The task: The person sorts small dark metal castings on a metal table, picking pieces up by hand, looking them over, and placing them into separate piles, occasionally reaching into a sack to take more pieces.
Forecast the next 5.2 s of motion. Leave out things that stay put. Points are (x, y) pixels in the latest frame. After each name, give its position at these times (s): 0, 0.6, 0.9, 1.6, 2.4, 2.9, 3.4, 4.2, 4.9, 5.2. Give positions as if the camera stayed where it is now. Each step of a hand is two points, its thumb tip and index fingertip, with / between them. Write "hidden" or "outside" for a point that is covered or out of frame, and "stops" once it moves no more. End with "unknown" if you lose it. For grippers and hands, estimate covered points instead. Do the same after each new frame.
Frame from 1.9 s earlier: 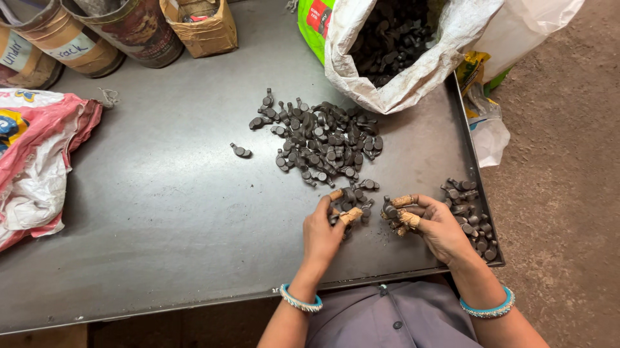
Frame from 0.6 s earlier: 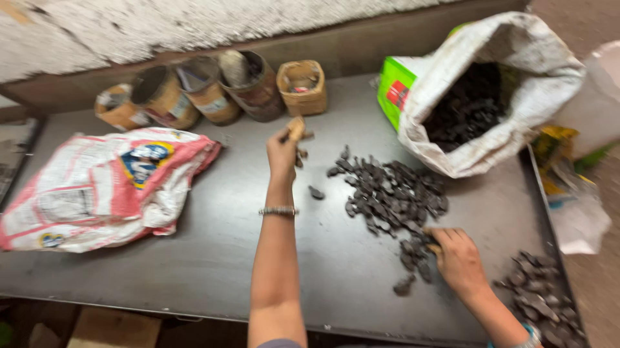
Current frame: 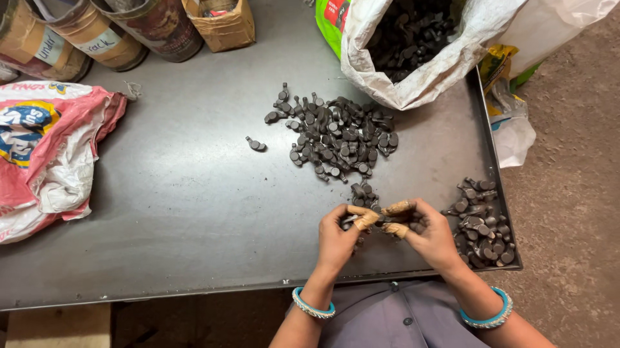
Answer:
handful of dark metal castings: (351, 226) (351, 231) (361, 232) (330, 215) (350, 215) (351, 225) (353, 228) (354, 228) (309, 195) (294, 167)
small dark metal casting: (384, 220) (382, 225) (428, 232) hidden hidden hidden hidden hidden hidden hidden
small dark metal casting: hidden hidden hidden hidden (384, 207) (391, 215) (391, 213) (397, 211) (479, 172) (487, 181)
left hand: (370, 217)/(367, 213) (370, 223)/(366, 221) (384, 226)/(379, 223) (339, 219)/(338, 194) (354, 220)/(348, 205) (377, 230)/(365, 219) (377, 233)/(368, 221) (380, 236)/(372, 224) (331, 187)/(309, 170) (316, 164)/(288, 141)
right hand: (392, 226)/(392, 209) (396, 227)/(389, 216) (423, 239)/(421, 227) (537, 219)/(550, 217) (390, 213)/(391, 198) (404, 213)/(402, 195) (401, 217)/(394, 200) (407, 203)/(395, 205) (481, 174)/(492, 163) (486, 191)/(501, 178)

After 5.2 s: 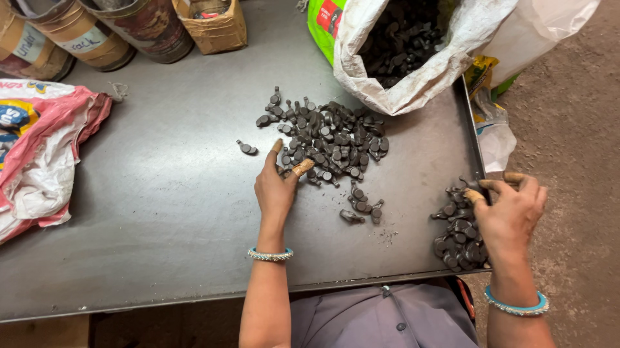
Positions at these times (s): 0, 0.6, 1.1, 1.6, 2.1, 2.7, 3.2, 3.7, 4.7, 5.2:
handful of dark metal castings: (285, 171) (296, 178) (309, 210) (305, 218) (308, 226) (308, 226) (308, 228) (292, 214) (304, 210) (322, 225)
small dark metal casting: (376, 212) (383, 209) (403, 215) (404, 216) (407, 219) (406, 219) (409, 226) (556, 231) hidden hidden
small dark metal casting: (351, 217) (351, 217) (351, 217) (351, 217) (351, 217) (351, 217) (351, 217) (351, 217) (345, 215) (374, 228)
left hand: (307, 169)/(278, 146) (316, 184)/(296, 163) (318, 205)/(318, 191) (314, 209)/(315, 199) (317, 211)/(319, 203) (318, 213)/(320, 207) (318, 212)/(320, 206) (307, 207)/(301, 193) (320, 200)/(313, 193) (330, 214)/(331, 203)
right hand: (473, 195)/(486, 183) (382, 221)/(397, 204) (416, 217)/(399, 204) (415, 219)/(395, 205) (417, 227)/(406, 210) (413, 231)/(398, 205) (397, 236)/(408, 221) (512, 228)/(535, 226) (349, 222)/(346, 210) (389, 234)/(374, 223)

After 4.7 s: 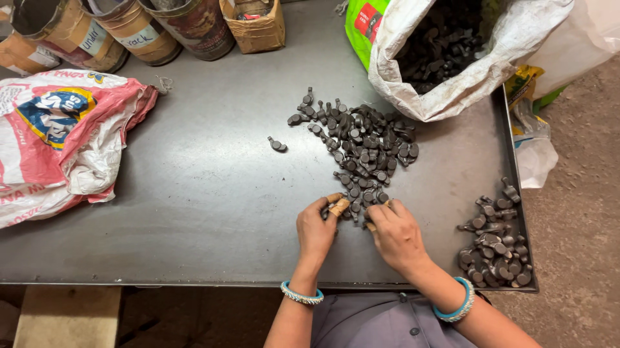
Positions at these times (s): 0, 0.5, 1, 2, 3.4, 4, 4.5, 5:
handful of dark metal castings: (327, 212) (344, 228) (374, 245) (354, 236) (360, 240) (361, 237) (365, 245) (343, 230)
small dark metal casting: (368, 220) (397, 236) (408, 230) hidden hidden hidden hidden hidden
small dark metal casting: hidden hidden hidden hidden (403, 191) (420, 216) hidden hidden
left hand: (344, 203)/(337, 195) (353, 217)/(354, 207) (389, 236)/(393, 232) (355, 204)/(369, 219) (354, 214)/(370, 217) (356, 209)/(373, 215) (363, 215)/(375, 221) (347, 212)/(350, 198)
right hand: (371, 227)/(370, 215) (412, 243)/(397, 231) (423, 232)/(423, 218) (402, 220)/(403, 198) (404, 200)/(402, 182) (428, 213)/(410, 206) (391, 206)/(384, 189) (415, 228)/(421, 207)

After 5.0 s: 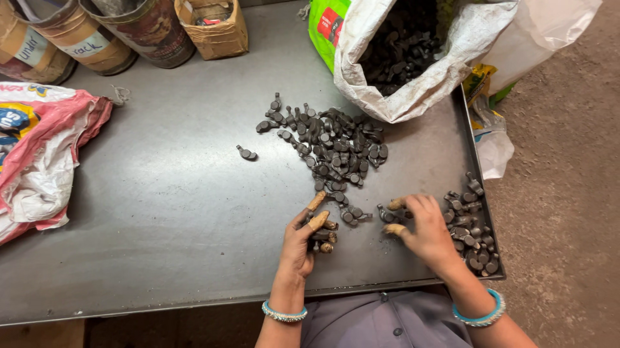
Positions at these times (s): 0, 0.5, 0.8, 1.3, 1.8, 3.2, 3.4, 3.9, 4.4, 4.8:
handful of dark metal castings: (319, 235) (328, 240) (335, 244) (307, 241) (314, 241) (342, 248) (332, 244) (315, 255) (339, 250) (303, 235)
small dark metal casting: (389, 216) (387, 220) (445, 226) (530, 256) hidden hidden hidden hidden hidden hidden
small dark metal casting: hidden hidden hidden hidden hidden hidden (363, 222) (372, 217) (357, 239) hidden
left hand: (321, 216)/(324, 202) (334, 221)/(338, 209) (343, 224)/(347, 210) (311, 221)/(318, 204) (317, 219)/(325, 209) (337, 222)/(355, 221) (322, 222)/(348, 218) (318, 228)/(330, 220) (334, 222)/(350, 224) (287, 211)/(311, 205)
right hand: (389, 227)/(393, 206) (397, 230)/(404, 215) (462, 225)/(440, 216) (508, 247)/(521, 244) (403, 212)/(390, 192) (382, 234)/(373, 221) (376, 226)/(371, 209) (382, 223)/(379, 212) (374, 235)/(366, 226) (351, 226)/(359, 201)

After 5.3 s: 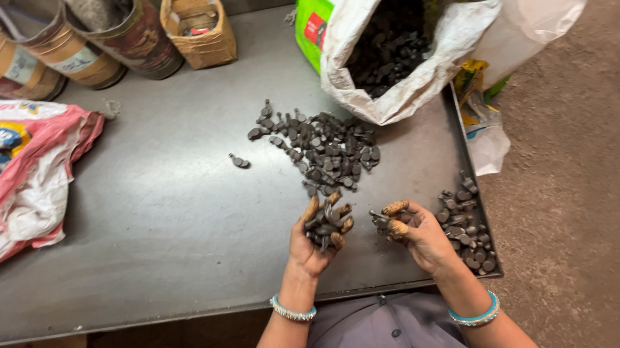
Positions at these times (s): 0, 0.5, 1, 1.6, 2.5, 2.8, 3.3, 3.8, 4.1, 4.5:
handful of dark metal castings: (325, 226) (369, 37) hidden hidden hidden hidden hidden hidden hidden hidden
small dark metal casting: (382, 223) (422, 210) (358, 226) hidden hidden hidden hidden hidden hidden hidden
handful of dark metal castings: hidden hidden hidden hidden hidden hidden (310, 228) (337, 247) (350, 254) (310, 245)
small dark metal casting: hidden hidden hidden hidden hidden (387, 242) (397, 234) (388, 231) hidden hidden
left hand: (310, 199)/(335, 194) (325, 4)/(363, 1) (332, 199)/(359, 198) (254, 140)/(223, 125) (337, 244)/(317, 222) (338, 231)/(314, 201) (324, 225)/(313, 203) (343, 229)/(353, 228) (345, 228)/(359, 233) (306, 219)/(322, 223)
right hand: (390, 223)/(388, 209) (423, 209)/(408, 202) (364, 217)/(357, 205) (243, 139)/(229, 108) (377, 232)/(362, 211) (392, 249)/(381, 228) (396, 237)/(394, 221) (401, 231)/(391, 225) (383, 226)/(382, 208) (391, 246)/(394, 228)

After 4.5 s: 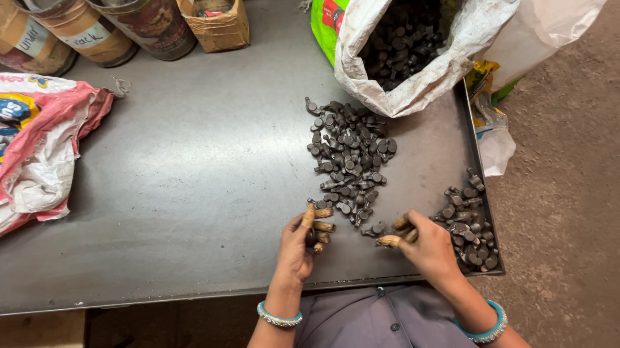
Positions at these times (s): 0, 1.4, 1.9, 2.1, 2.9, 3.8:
handful of dark metal castings: (312, 235) (348, 250) (319, 238) (329, 237) (322, 243) (340, 252)
small dark metal casting: hidden hidden hidden hidden (367, 218) (532, 247)
left hand: (309, 208)/(325, 214) (345, 219)/(363, 237) (320, 219)/(328, 213) (330, 220)/(337, 213) (317, 215)/(334, 220) (358, 234)/(361, 210)
right hand: (392, 239)/(396, 222) (379, 212)/(369, 196) (392, 235)/(388, 214) (392, 228)/(394, 214) (368, 227)/(371, 205) (532, 253)/(545, 247)

